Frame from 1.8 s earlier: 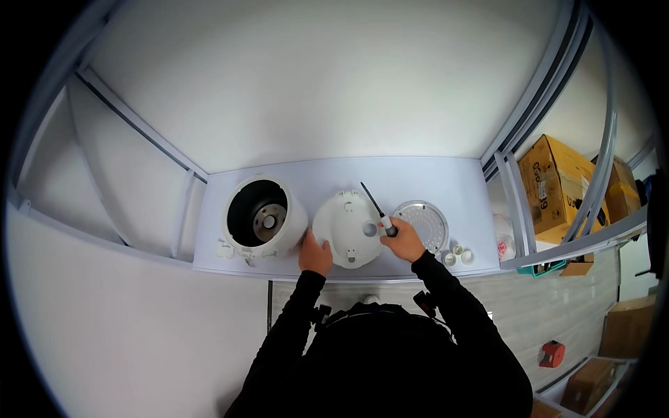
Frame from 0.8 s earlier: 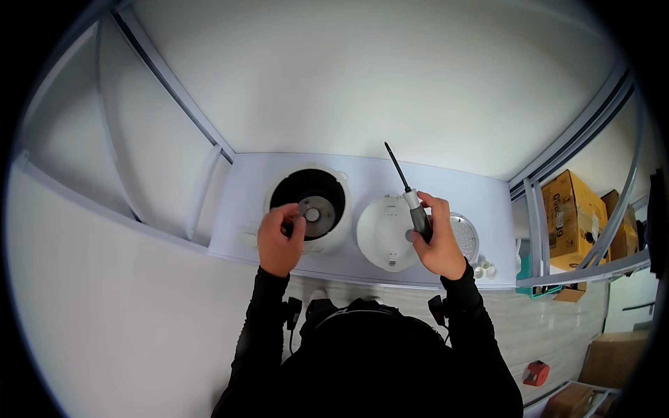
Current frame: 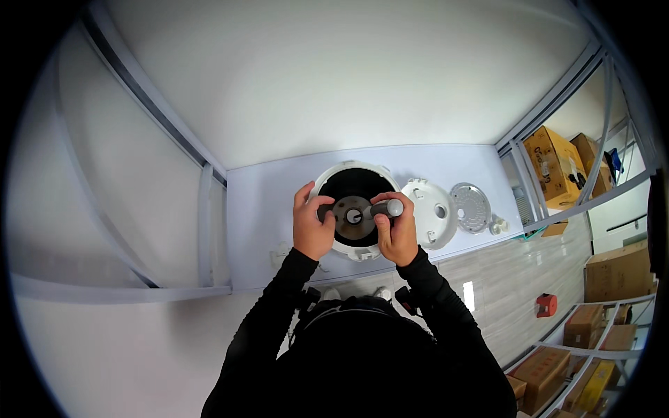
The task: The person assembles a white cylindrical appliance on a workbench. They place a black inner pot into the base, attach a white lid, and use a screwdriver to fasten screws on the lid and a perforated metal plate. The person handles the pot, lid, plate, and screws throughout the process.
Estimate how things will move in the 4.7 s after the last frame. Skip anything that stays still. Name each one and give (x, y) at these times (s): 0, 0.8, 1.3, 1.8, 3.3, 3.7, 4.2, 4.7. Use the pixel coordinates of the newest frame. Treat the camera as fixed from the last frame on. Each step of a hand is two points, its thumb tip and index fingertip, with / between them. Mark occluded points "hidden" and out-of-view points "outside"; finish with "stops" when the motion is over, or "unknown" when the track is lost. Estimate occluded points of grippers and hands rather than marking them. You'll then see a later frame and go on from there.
screwdriver with grey handle: (376, 210) (375, 210) (374, 210) (412, 181) (420, 193) (429, 203) (454, 223) (448, 225)
small white plastic hinge cover: (279, 256) (279, 256) (279, 256) hidden (308, 248) (351, 262) (396, 280) (399, 261)
left hand: (327, 213)/(330, 202) (329, 214)/(330, 206) (329, 213)/(329, 204) (287, 224)/(279, 213) (323, 267)/(307, 240) (360, 285)/(355, 258) (409, 274)/(397, 272) (409, 242)/(395, 241)
right hand: (375, 215)/(385, 195) (370, 212)/(387, 193) (374, 209)/(391, 191) (412, 222)/(437, 213) (415, 227)/(426, 195) (422, 235)/(428, 210) (446, 235)/(449, 230) (443, 234)/(445, 227)

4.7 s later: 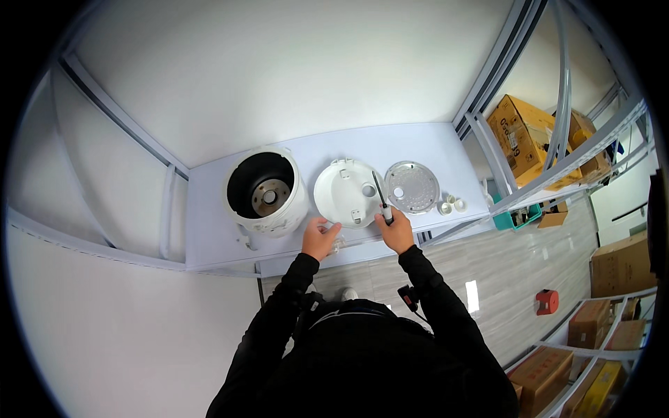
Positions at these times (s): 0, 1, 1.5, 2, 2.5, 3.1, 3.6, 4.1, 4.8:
screwdriver with grey handle: (384, 206) (418, 203) (389, 245) (342, 261) (337, 256) (344, 247) (339, 235) (332, 216) (314, 165)
round white cooker lid: (347, 193) (359, 191) (312, 246) (277, 270) (270, 275) (271, 271) (264, 264) (252, 249) (245, 181)
small white plastic hinge cover: (334, 245) (326, 248) (260, 295) (235, 312) (230, 319) (231, 316) (225, 310) (213, 299) (222, 240)
left hand: (339, 225)/(328, 224) (327, 214)/(333, 211) (268, 265)/(278, 261) (242, 286)/(246, 264) (240, 294)/(233, 255) (236, 287)/(230, 250) (224, 275)/(225, 241) (213, 264)/(220, 232) (216, 207)/(204, 185)
right hand: (377, 215)/(381, 209) (398, 221)/(402, 192) (361, 254)/(380, 221) (321, 278)/(327, 247) (317, 274)/(320, 248) (322, 258)/(326, 241) (323, 241)/(320, 233) (323, 220)/(313, 215) (287, 191)/(297, 175)

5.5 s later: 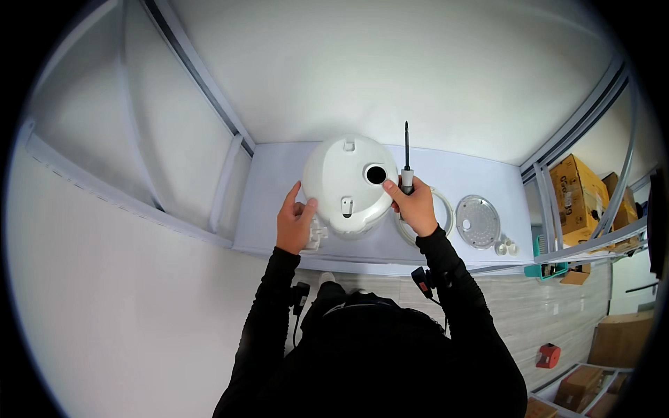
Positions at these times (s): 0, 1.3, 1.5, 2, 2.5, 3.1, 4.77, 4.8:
screwdriver with grey handle: (407, 172) (402, 177) (401, 177) (402, 173) (405, 190) (363, 268) (374, 217) (373, 217)
small white plastic hinge cover: (316, 234) (321, 231) (321, 230) (321, 227) (320, 233) (346, 259) (349, 222) (348, 223)
left hand: (313, 201)/(298, 184) (317, 197)/(305, 186) (318, 196)/(306, 185) (315, 194)/(305, 186) (306, 202)/(303, 193) (347, 243)/(357, 223) (347, 234)/(342, 209) (347, 233)/(342, 210)
right hand: (385, 182)/(392, 187) (388, 183)/(395, 194) (388, 182)/(393, 194) (387, 175)/(391, 191) (384, 212)/(399, 190) (363, 269)/(352, 263) (353, 237)/(368, 228) (353, 236)/(368, 227)

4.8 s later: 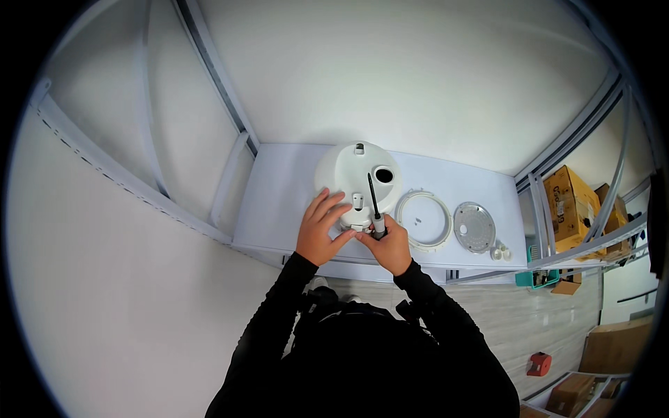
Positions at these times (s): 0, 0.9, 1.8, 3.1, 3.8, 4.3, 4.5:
screwdriver with grey handle: (377, 217) (380, 219) (375, 217) (367, 228) (363, 265) (413, 326) (433, 347)
small metal screw: hidden hidden hidden (305, 232) (330, 229) (388, 287) (410, 313)
left hand: (352, 232)/(348, 208) (351, 231)/(348, 209) (353, 229)/(350, 203) (307, 236)/(305, 230) (324, 230)/(326, 224) (385, 288)/(388, 282) (409, 312)/(412, 307)
right hand: (357, 235)/(372, 227) (365, 231)/(380, 216) (366, 229)/(374, 199) (353, 239)/(367, 216) (356, 278)/(364, 257) (407, 337)/(418, 318) (427, 358)/(439, 341)

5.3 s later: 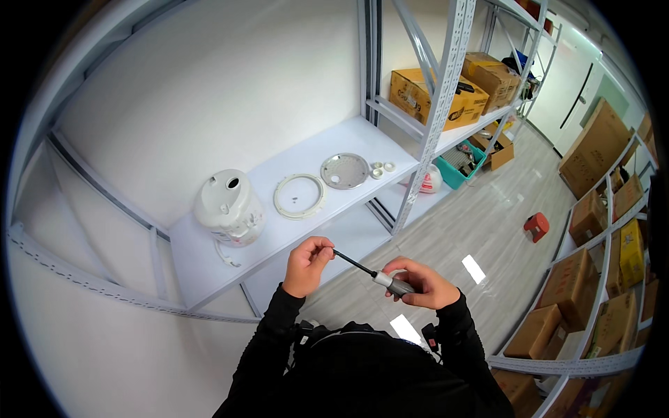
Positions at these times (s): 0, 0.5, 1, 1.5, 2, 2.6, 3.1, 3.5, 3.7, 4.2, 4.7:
screwdriver with grey handle: (376, 276) (329, 261) (279, 257) (271, 258) stops
small metal screw: (332, 249) (292, 243) (260, 238) (242, 230) (240, 229) hidden hidden hidden hidden hidden hidden
left hand: (330, 249)/(331, 247) (286, 244)/(292, 241) (255, 237)/(265, 238) (258, 239)/(266, 243) (260, 242)/(267, 243) (263, 250)/(269, 245) stops
right hand: (401, 302)/(386, 273) (358, 281)/(343, 262) (292, 277)/(277, 262) (279, 279)/(269, 265) (274, 280)/(266, 264) (275, 275)/(275, 261) (264, 280)/(268, 261) (272, 280)/(279, 262) (279, 270)/(281, 261) (271, 274)/(279, 259) (268, 279)/(278, 260)

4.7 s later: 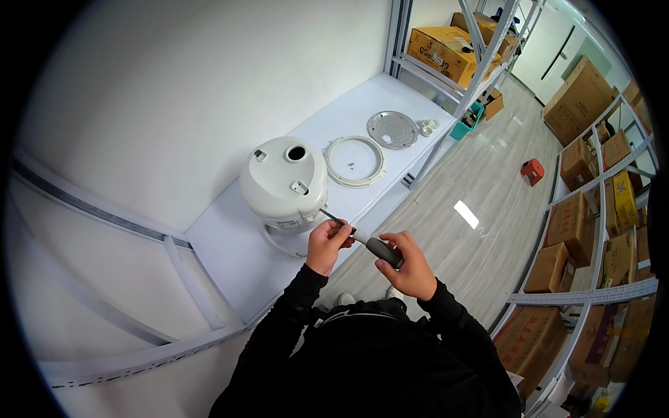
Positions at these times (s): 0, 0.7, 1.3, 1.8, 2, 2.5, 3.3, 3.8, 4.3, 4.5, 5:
screwdriver with grey handle: (358, 235) (357, 239) (357, 239) (357, 240) (355, 239) (356, 238) (354, 241) (355, 241) (355, 240) (354, 242) (376, 231)
left hand: (346, 227)/(346, 224) (352, 237)/(351, 223) (358, 243)/(360, 231) (356, 239)/(358, 232) (356, 238)/(358, 230) (357, 238)/(357, 228) (355, 241)/(356, 232) (356, 241)/(355, 232) (355, 245)/(355, 228) (356, 244)/(355, 231) (336, 234)/(340, 223)
right hand: (377, 262)/(382, 237) (374, 262)/(378, 243) (373, 263)/(378, 241) (373, 263)/(378, 242) (376, 258)/(373, 246) (372, 261)/(376, 243) (377, 254)/(369, 247) (372, 259)/(371, 244) (369, 261)/(369, 246) (368, 264)/(370, 248) (388, 250)/(393, 234)

